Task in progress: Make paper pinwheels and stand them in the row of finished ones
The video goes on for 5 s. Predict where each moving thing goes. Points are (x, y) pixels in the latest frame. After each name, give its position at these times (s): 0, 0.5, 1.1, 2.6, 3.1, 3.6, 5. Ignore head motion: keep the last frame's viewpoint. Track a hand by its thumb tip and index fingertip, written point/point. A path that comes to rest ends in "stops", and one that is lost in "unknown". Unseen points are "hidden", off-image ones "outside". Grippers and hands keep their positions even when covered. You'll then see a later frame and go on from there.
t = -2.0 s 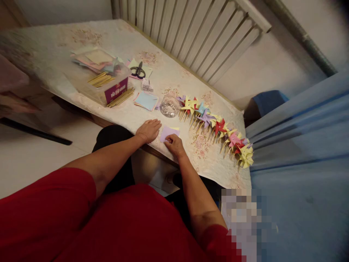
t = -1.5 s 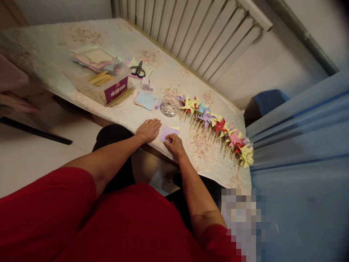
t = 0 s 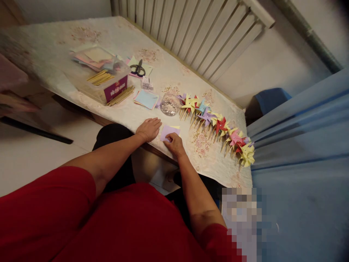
right hand: (165, 141)/(165, 138) (165, 141)/(165, 138) (165, 140)/(165, 138) (164, 140)/(165, 138) (166, 139)/(165, 138) (168, 140)/(165, 138) (176, 133)/(173, 137)

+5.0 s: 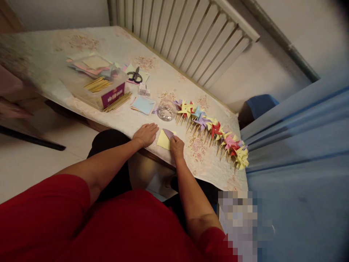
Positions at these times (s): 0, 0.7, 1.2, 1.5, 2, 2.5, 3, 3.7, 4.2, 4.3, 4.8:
purple paper square: (170, 135) (180, 135) (190, 146) stops
left hand: (155, 134)/(159, 129) (154, 137)/(161, 135) (153, 134)/(160, 130) (168, 136)/(174, 132) (173, 144)/(176, 136) (173, 145)/(176, 137) (173, 145)/(177, 137) (174, 147)/(178, 140) (172, 157)/(177, 150) (170, 153)/(175, 147) (167, 137)/(168, 132)
right hand: (173, 138)/(170, 142) (182, 136)/(179, 140) (185, 152)/(187, 146) (187, 152)/(190, 145) (183, 152)/(187, 145) stops

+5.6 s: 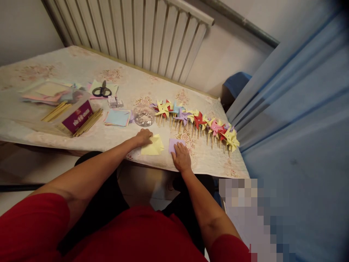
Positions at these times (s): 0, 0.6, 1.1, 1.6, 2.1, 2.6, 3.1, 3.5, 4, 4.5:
stack of yellow paper squares: (153, 145) (152, 144) (152, 144) (152, 145) (152, 145) (143, 142) stops
left hand: (151, 143)/(151, 140) (150, 137)/(148, 139) (151, 139)/(150, 136) (152, 143)/(151, 135) (149, 140)/(151, 139) (143, 136)/(146, 137) (150, 140)/(153, 134) (151, 143)/(153, 135) stops

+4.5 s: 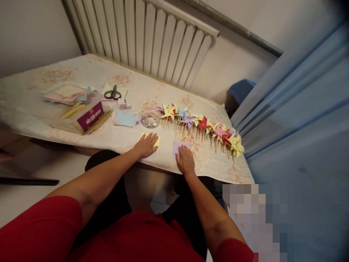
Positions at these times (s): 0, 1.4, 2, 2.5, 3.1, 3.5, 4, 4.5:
left hand: (157, 146)/(158, 137) (155, 146)/(155, 138) (168, 141)/(171, 141) (174, 158)/(178, 154) stops
right hand: (177, 154)/(179, 147) (177, 154)/(179, 147) (177, 154)/(179, 147) (178, 154)/(179, 147) (177, 162)/(180, 152) (177, 156)/(178, 149) (176, 153)/(179, 145) (186, 150)/(190, 147)

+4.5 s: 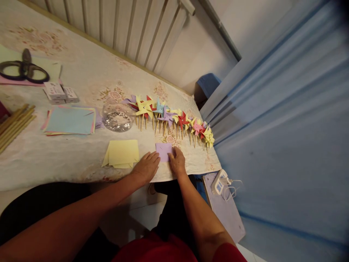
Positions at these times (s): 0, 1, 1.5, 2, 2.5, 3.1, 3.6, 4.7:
purple paper square: (164, 152) (167, 153) (168, 154) (167, 156) (164, 157) (161, 157) (154, 143) (148, 133)
left hand: (157, 165)/(160, 159) (155, 159)/(160, 152) (157, 156)/(156, 147) (162, 159)/(161, 158) (159, 159)/(159, 159) (156, 157)/(156, 158) (153, 146)/(154, 144) (146, 137)/(147, 130)

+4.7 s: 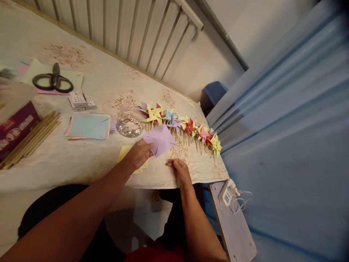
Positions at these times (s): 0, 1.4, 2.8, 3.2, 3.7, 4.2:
left hand: (158, 144)/(158, 136) (156, 145)/(157, 140) (159, 147)/(157, 149) stops
right hand: (174, 160)/(171, 162) (162, 150)/(158, 144) (160, 147)/(159, 151) stops

